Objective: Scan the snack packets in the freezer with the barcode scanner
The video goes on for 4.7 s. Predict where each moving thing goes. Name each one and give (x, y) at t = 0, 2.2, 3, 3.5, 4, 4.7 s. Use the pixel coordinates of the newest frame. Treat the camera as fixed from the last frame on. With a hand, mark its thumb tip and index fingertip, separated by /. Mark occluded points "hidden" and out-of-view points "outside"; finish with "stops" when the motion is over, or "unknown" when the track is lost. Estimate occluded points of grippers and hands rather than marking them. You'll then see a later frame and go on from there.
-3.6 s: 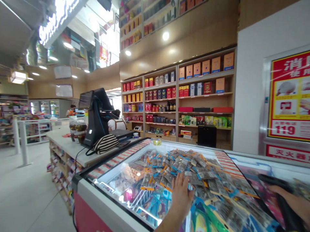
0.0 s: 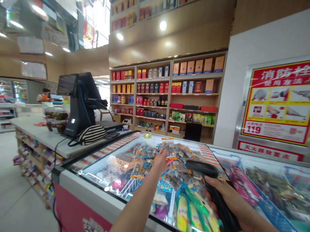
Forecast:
black and yellow barcode scanner: (211, 182) hidden (211, 178) (213, 176) (218, 178) outside
blue-edged snack packet: hidden hidden (164, 154) (173, 152) (178, 151) hidden

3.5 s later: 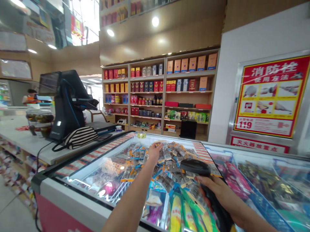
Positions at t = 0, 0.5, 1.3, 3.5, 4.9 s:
black and yellow barcode scanner: (203, 177) (209, 177) outside (224, 182) (229, 182)
left hand: (163, 143)/(162, 144) (170, 143)/(168, 143) (186, 145)/(182, 137) (174, 145)/(172, 144) (179, 143)/(177, 141)
right hand: (197, 177)/(202, 191) (203, 176)/(206, 188) outside (219, 183)/(224, 194) (223, 180)/(228, 192)

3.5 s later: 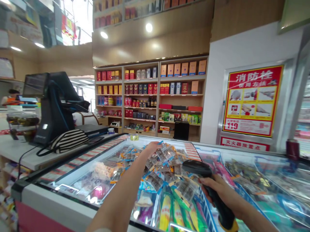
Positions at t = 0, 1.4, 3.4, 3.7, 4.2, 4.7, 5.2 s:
black and yellow barcode scanner: (204, 177) (208, 176) hidden (220, 160) (187, 167) (187, 156) (190, 160)
orange-edged snack packet: hidden hidden hidden (207, 159) (155, 145) hidden hidden
left hand: (163, 146)/(163, 145) (168, 144)/(167, 142) (214, 174)/(214, 168) (213, 160)/(212, 161) (154, 146)/(154, 146) (172, 173)/(173, 168) (168, 152)/(171, 155)

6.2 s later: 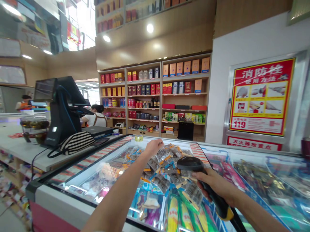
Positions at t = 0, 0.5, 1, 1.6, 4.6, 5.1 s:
black and yellow barcode scanner: (198, 173) (200, 173) (204, 178) (213, 172) hidden hidden
left hand: (162, 145)/(163, 146) (163, 144)/(164, 145) (166, 145)/(166, 144) (163, 147)/(161, 145) (156, 199)/(155, 184) (132, 183)/(126, 168)
right hand: (192, 173)/(198, 179) (194, 174)/(200, 183) (198, 178)/(204, 189) (207, 173)/(214, 184) unknown

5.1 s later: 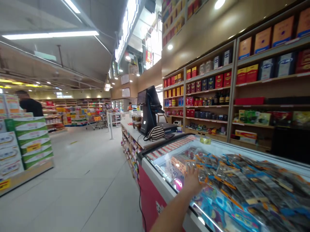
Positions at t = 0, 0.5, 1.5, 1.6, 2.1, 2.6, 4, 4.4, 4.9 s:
black and yellow barcode scanner: hidden hidden (273, 206) (280, 214) outside hidden outside outside hidden
orange-edged snack packet: hidden hidden outside outside outside outside (227, 157) (249, 156) outside
left hand: (207, 188)/(198, 168) (284, 213)/(275, 196) (279, 206)/(286, 217) (288, 214)/(293, 226) outside outside (230, 156)/(228, 156) (248, 156)/(246, 156) outside

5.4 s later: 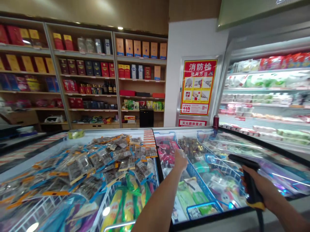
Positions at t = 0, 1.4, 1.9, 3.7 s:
black and yellow barcode scanner: (248, 172) (189, 182) (186, 177) (220, 160)
right hand: (240, 167)/(243, 175) (185, 181)/(185, 192) (181, 175)/(181, 184) (214, 157)/(216, 165)

